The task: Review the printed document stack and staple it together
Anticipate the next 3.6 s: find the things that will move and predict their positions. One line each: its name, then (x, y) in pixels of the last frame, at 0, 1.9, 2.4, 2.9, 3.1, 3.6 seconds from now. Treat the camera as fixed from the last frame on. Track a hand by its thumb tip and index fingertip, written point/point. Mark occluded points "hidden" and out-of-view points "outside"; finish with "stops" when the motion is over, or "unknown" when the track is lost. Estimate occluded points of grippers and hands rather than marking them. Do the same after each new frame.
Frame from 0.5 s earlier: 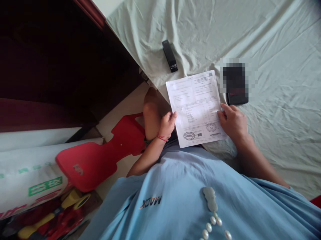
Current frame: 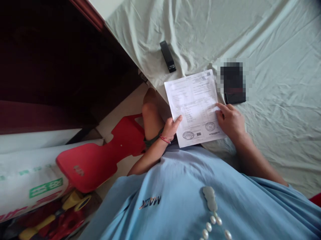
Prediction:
stack of printed white documents: (194, 109) (165, 74) (174, 96) (178, 98) stops
right hand: (217, 112)/(215, 105) (207, 101)/(203, 99) (208, 113)/(206, 112) (213, 115)/(210, 107) (213, 115)/(210, 108) (213, 115)/(209, 111)

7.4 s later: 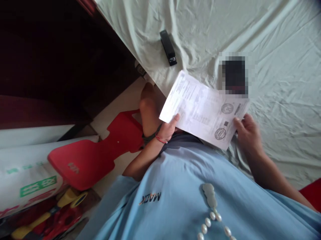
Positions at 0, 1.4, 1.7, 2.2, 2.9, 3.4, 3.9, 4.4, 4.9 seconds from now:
left hand: (180, 113)/(178, 112) (181, 104)/(179, 106) (176, 103)/(174, 104) (170, 103)/(172, 98) (171, 104)/(174, 100) (174, 104)/(174, 104) (173, 116)/(173, 102) (174, 113)/(173, 104) (171, 110)/(171, 102)
right hand: (234, 117)/(235, 113) (204, 76)/(209, 84) (210, 77)/(215, 86) (211, 77)/(216, 85) (208, 76)/(216, 84) (208, 77)/(214, 84) (205, 75)/(214, 84) stops

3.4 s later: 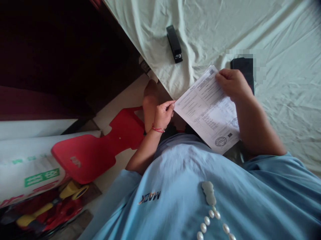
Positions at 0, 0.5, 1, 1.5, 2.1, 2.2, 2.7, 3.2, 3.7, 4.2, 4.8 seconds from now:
left hand: (177, 102)/(178, 102) (176, 115)/(177, 100) (177, 112)/(177, 102) (175, 108)/(174, 100) (175, 111)/(173, 105) (175, 110)/(173, 106) (177, 108)/(172, 105) (179, 106)/(176, 104) (179, 106)/(177, 104) (177, 104)/(176, 106) (177, 105)/(176, 109)
right hand: (214, 76)/(220, 84) (212, 73)/(220, 84) (211, 73)/(219, 83) (210, 73)/(219, 84) (210, 74)/(219, 85) (211, 74)/(219, 85) (212, 76)/(218, 85) (209, 78)/(204, 73) (191, 90)/(184, 89) (187, 88)/(188, 93) (203, 75)/(205, 79)

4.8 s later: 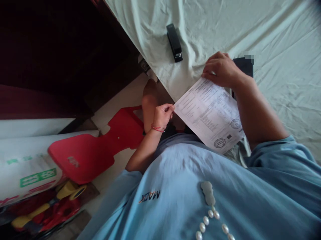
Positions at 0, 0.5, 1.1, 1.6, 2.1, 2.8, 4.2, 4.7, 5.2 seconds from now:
stack of printed white documents: (210, 111) (209, 104) (208, 100) (204, 89) (202, 86) (203, 87) (206, 87) (200, 91) (195, 95)
left hand: (176, 105)/(176, 109) (177, 85)/(178, 89) (177, 77)/(176, 81) (175, 61)/(170, 60) (176, 61)/(173, 66) (174, 62)/(174, 66) (176, 63)/(174, 63) unknown
right hand: (203, 75)/(205, 79) (204, 65)/(200, 66) (185, 69)/(186, 73) (182, 55)/(183, 60) (182, 51)/(183, 57) (183, 50)/(184, 58) (184, 53)/(172, 51) (183, 59)/(171, 54) (189, 52)/(175, 50)

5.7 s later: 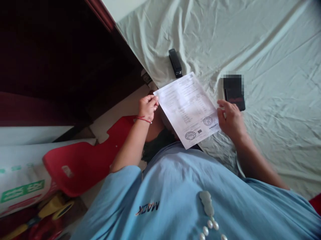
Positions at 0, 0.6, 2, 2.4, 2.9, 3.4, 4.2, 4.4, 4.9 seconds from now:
stack of printed white documents: (188, 109) (188, 109) (193, 115) stops
left hand: (159, 97)/(157, 101) (158, 99)/(157, 101) (173, 115)/(167, 120) (174, 114)/(168, 119) (171, 114)/(168, 120) (172, 113)/(168, 119) (176, 117)/(170, 122) stops
right hand: (218, 109)/(214, 102) (213, 112)/(211, 115) (214, 111)/(213, 116) stops

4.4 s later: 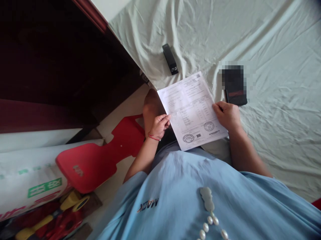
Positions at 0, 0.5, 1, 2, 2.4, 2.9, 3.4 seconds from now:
stack of printed white documents: (192, 111) (192, 110) (192, 111) (190, 109) (191, 108) (185, 112) (186, 110)
left hand: (173, 116)/(168, 120) (173, 115)/(168, 119) (174, 116)/(171, 122) (174, 117)/(172, 128) (177, 113)/(174, 123) unknown
right hand: (214, 105)/(215, 113) (214, 105)/(215, 112) (214, 105)/(215, 113) (215, 110)/(217, 112) (216, 112)/(212, 110) (191, 145)/(182, 142) (223, 117)/(220, 111)

